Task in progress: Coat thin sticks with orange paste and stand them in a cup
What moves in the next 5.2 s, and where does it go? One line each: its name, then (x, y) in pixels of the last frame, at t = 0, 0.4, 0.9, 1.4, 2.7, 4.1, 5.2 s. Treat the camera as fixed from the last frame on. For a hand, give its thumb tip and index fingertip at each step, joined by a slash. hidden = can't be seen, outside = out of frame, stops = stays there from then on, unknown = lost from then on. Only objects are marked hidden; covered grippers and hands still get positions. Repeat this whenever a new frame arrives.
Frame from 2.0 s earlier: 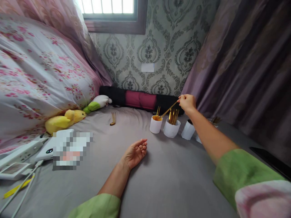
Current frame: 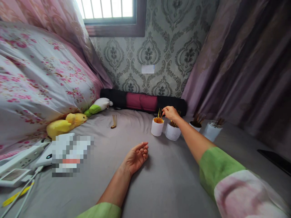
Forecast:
left hand: (145, 144)/(146, 143) (145, 144)/(146, 143) (144, 144)/(146, 143) (144, 144)/(146, 143) (144, 145)/(146, 143) (141, 139)/(141, 138) (120, 128)/(120, 128)
right hand: (164, 109)/(161, 111) (163, 111)/(161, 113) (163, 112)/(161, 114) (166, 110)/(163, 113) (155, 134)/(153, 139) (154, 138)/(151, 142) (153, 139)/(151, 143)

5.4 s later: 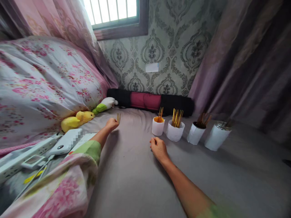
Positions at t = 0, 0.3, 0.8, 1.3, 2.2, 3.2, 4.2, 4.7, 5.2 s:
thin golden stick: hidden hidden hidden hidden hidden hidden (124, 121) (126, 124) (129, 127)

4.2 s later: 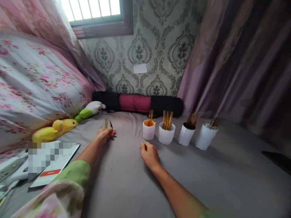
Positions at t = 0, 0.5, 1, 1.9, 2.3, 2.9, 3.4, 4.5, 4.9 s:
thin golden stick: (111, 127) (113, 130) (117, 134) (126, 137) (129, 139) (131, 137) (135, 136) (141, 142) (141, 142)
left hand: (113, 130)/(113, 130) (115, 133)/(116, 131) (120, 138)/(121, 135) (132, 150)/(132, 145) (133, 155)/(134, 149) (132, 157)/(135, 151) (132, 158)/(136, 152) (129, 160)/(135, 156) (129, 159)/(134, 156)

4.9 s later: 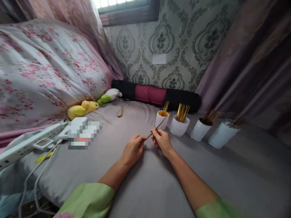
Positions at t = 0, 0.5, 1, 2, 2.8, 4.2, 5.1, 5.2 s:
thin golden stick: (156, 129) (156, 130) (156, 130) (158, 130) (158, 132) (160, 131) (174, 118) (176, 115)
right hand: (152, 129)/(151, 132) (154, 129)/(152, 132) (155, 128)/(153, 131) (156, 128)/(154, 132) (160, 127)/(158, 129) (176, 120)/(174, 123) (191, 104)/(188, 108) (194, 100)/(191, 104)

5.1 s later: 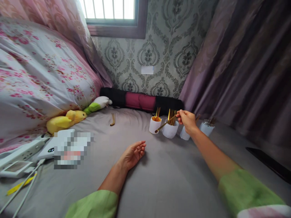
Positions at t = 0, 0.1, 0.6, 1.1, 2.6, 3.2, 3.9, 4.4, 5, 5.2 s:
thin golden stick: (167, 122) (168, 119) (172, 111) (167, 111) (160, 115) (159, 115) (159, 116) (159, 116) hidden hidden
right hand: (179, 109)/(178, 113) (181, 106)/(179, 110) (183, 99)/(181, 103) (175, 97)/(174, 101) (162, 108)/(160, 110) (161, 109)/(159, 111) (162, 110)/(160, 112) (164, 108)/(162, 111) stops

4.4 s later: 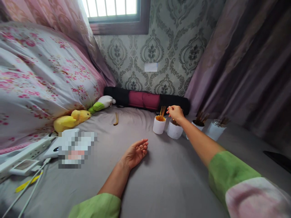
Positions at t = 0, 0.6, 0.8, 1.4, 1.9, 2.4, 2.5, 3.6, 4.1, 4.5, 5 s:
left hand: (145, 141)/(146, 140) (144, 141)/(146, 140) (144, 141)/(146, 140) (144, 141)/(146, 141) (143, 141)/(145, 141) (144, 142)/(145, 141) (145, 142)/(145, 141) (131, 122)/(131, 124) (122, 122)/(120, 123) (117, 122)/(117, 121) (117, 123)/(117, 121)
right hand: (169, 107)/(167, 110) (171, 108)/(168, 110) (171, 109)/(168, 112) (158, 127)/(156, 131) (153, 134)/(150, 138) (154, 135)/(151, 139) stops

